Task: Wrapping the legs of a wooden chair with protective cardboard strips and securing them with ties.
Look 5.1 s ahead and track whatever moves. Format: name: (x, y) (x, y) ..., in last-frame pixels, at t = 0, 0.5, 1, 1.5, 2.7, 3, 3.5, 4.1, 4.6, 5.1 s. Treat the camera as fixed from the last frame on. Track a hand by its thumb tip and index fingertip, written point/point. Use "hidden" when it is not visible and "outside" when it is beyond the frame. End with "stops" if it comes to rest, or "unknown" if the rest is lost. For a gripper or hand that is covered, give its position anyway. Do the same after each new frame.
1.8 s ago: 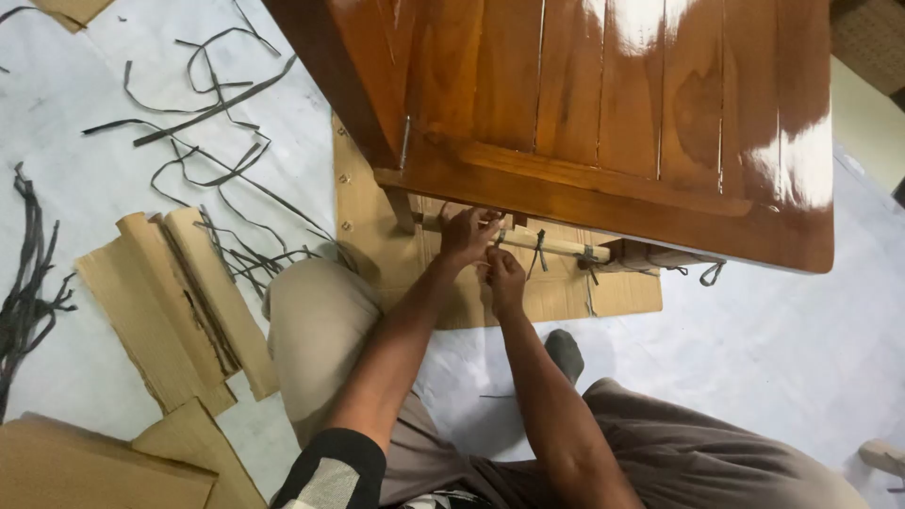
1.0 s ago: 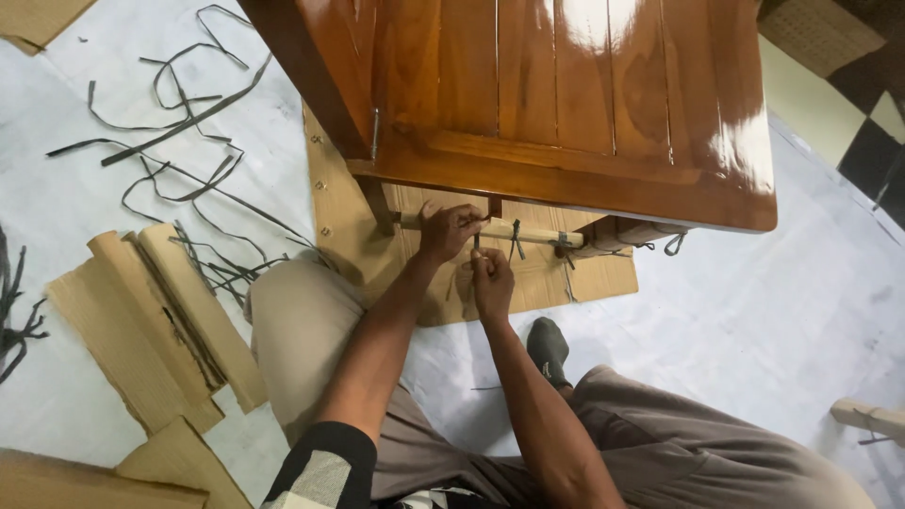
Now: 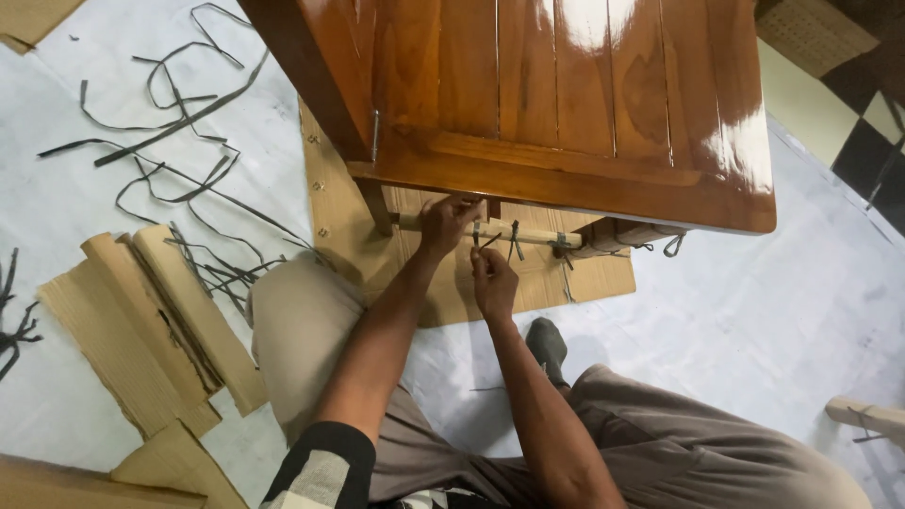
left hand: (484, 204)/(480, 206) (489, 230)/(484, 232) (476, 242)/(485, 225) (474, 233)/(481, 215) (464, 208)/(465, 209) (461, 202)/(464, 207) (473, 215)/(474, 213) (475, 230)/(481, 221) (473, 232)/(477, 228) (472, 232)/(474, 228)
right hand: (477, 252)/(474, 259) (483, 248)/(479, 245) (492, 238)/(493, 241) (483, 240)/(477, 241) (485, 246)/(486, 253) (483, 253)/(481, 255) (493, 237)/(491, 238) (485, 229)/(482, 234) (486, 229)/(490, 232) (480, 232)/(480, 233)

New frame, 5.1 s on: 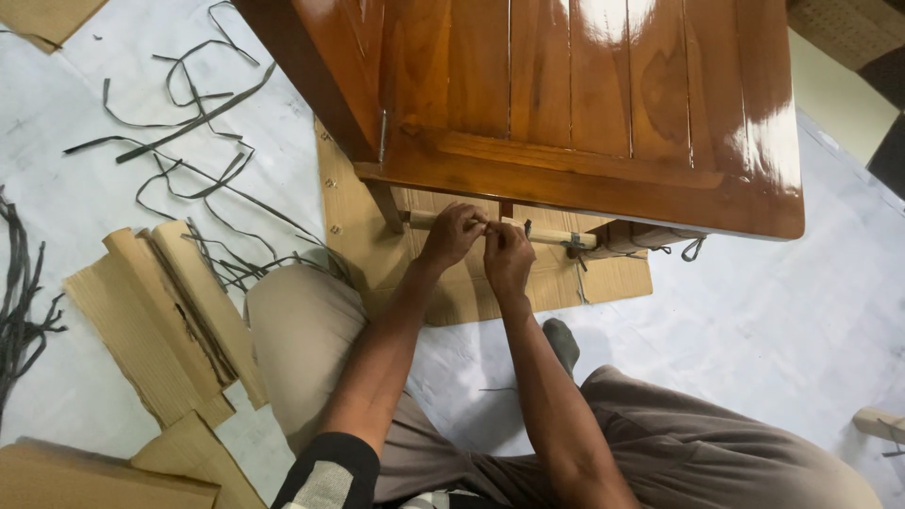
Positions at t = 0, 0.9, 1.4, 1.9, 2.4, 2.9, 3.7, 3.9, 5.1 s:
black tie strip: (485, 223) (492, 225) (495, 223) (495, 223) (490, 227) (486, 228) (489, 242) stops
left hand: (483, 228)/(484, 224) (483, 227)/(484, 224) (485, 229)/(488, 224) (485, 226)/(486, 224) (480, 219)/(482, 217) (475, 215)/(480, 209) (437, 247)/(451, 230) (403, 271)/(405, 255) (353, 323)/(339, 327)
right hand: (491, 228)/(490, 230) (494, 231)/(492, 238) (495, 229)/(493, 231) (493, 229)/(492, 229) (491, 239)/(494, 246) (483, 254)/(485, 263) (466, 299)/(463, 296) (450, 314)/(447, 311) (411, 321)/(410, 319)

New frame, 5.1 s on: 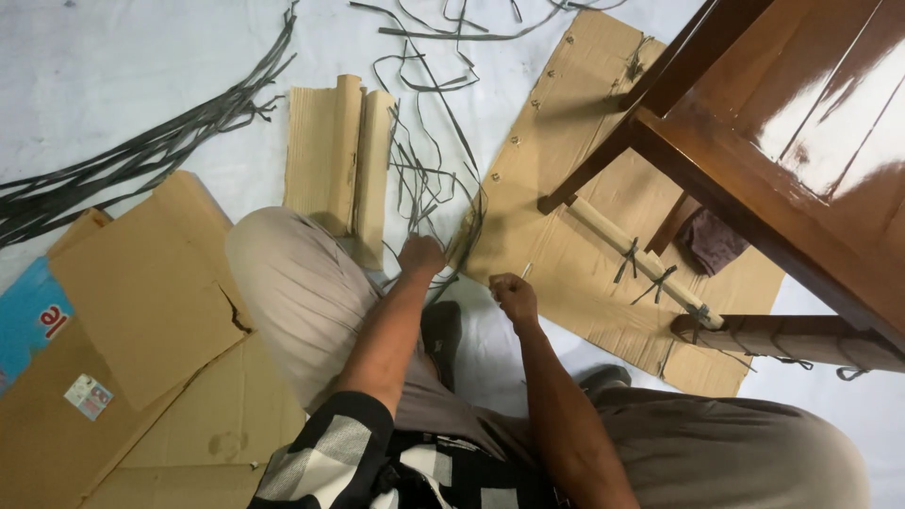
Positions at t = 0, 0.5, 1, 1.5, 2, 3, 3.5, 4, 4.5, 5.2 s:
black tie strip: hidden (465, 228) (496, 263) (516, 244) (524, 262) (552, 265) (547, 258) (558, 245) (546, 260) (560, 243)
left hand: (442, 254)/(427, 251) (464, 228)/(469, 227) (502, 292)/(505, 286) (504, 301)/(508, 292) (527, 240)/(523, 242) (583, 215)/(588, 211) (570, 219)/(581, 216) (568, 222)/(583, 213) (574, 231)/(576, 215) (580, 215)/(578, 217)
right hand: (494, 282)/(491, 282) (496, 281)/(493, 282) (515, 257)/(502, 262) (530, 259)/(526, 265) (526, 280)/(516, 270) (545, 278)/(544, 276) (528, 284)/(527, 277) (565, 244)/(570, 237) (569, 239)/(564, 240) (562, 232)/(562, 230)

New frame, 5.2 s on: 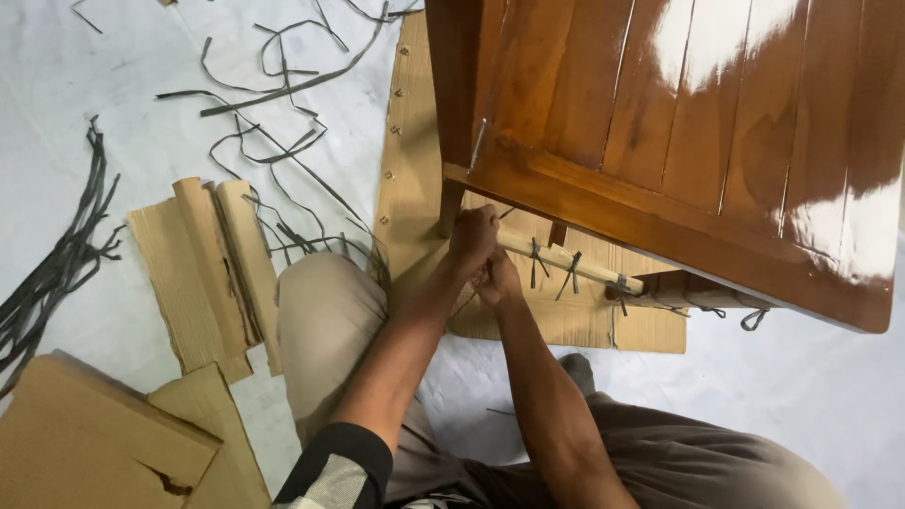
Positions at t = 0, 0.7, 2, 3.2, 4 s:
black tie strip: (488, 257) (493, 245) (495, 236) (489, 244) (493, 243)
left hand: (495, 221)/(494, 223) (495, 233)/(492, 234) (495, 228)/(495, 226) (492, 234)/(494, 233) (498, 240)/(502, 241)
right hand: (484, 248)/(483, 247) (504, 242)/(501, 252) (495, 245)/(496, 239) (487, 259)/(489, 254) (496, 246)/(494, 245)

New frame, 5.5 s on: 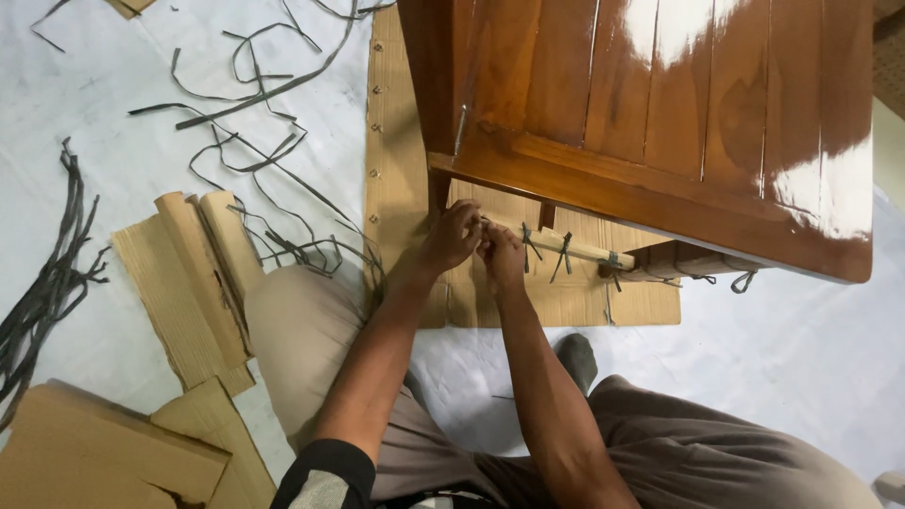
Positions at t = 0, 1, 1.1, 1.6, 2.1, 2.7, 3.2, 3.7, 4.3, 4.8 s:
left hand: (478, 228)/(478, 224) (473, 200)/(475, 200) (472, 201)/(474, 201) (470, 199)/(471, 203) (475, 203)/(478, 204) (471, 213)/(476, 210) stops
right hand: (490, 226)/(491, 230) (481, 241)/(481, 243) (480, 241)/(479, 241) (481, 235)/(480, 234) (480, 222)/(478, 209) (480, 216)/(475, 220) (489, 213)/(489, 219) (478, 217)/(476, 221) stops

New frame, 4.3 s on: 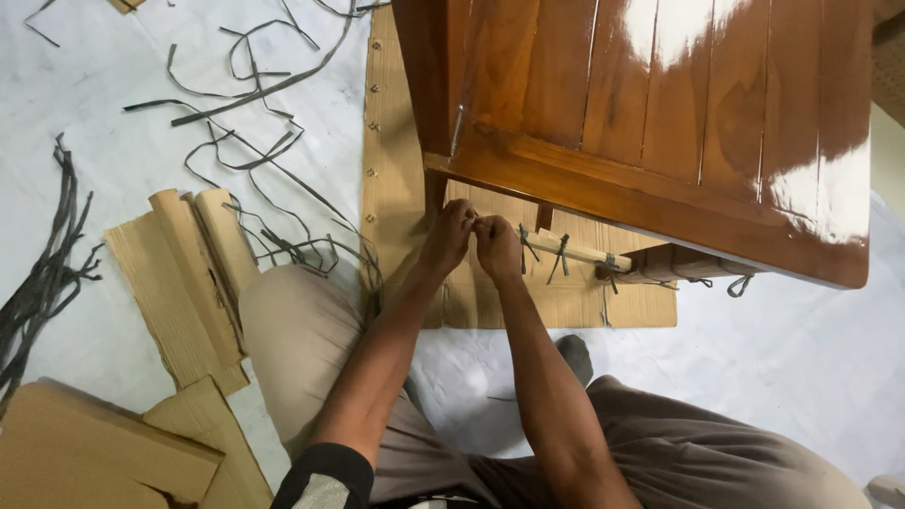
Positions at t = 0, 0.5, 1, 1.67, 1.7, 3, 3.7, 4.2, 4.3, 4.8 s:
varnished wooden chair: (636, 119) (636, 119) (636, 119) (636, 119) (636, 119) (636, 119) (665, 110) (697, 107) (718, 102) (728, 84)
black tie strip: (475, 221) (477, 218) (476, 217) (478, 224) (479, 223) (493, 229) (531, 301) stops
left hand: (473, 218)/(473, 217) (473, 220)/(475, 218) (472, 220)/(476, 218) (471, 214)/(472, 216) (471, 214)/(472, 216) (482, 217)/(489, 206) (448, 184)/(438, 160) (459, 173)/(480, 134) (474, 173)/(495, 140) (543, 157)/(552, 148)
right hand: (481, 226)/(481, 229) (482, 225)/(481, 229) (479, 225)/(479, 225) (478, 234)/(482, 238) (479, 236)/(482, 239) (517, 257)/(516, 265) (688, 241)/(734, 239) (684, 222)/(748, 217) (695, 214)/(761, 211) (780, 142)/(794, 140)

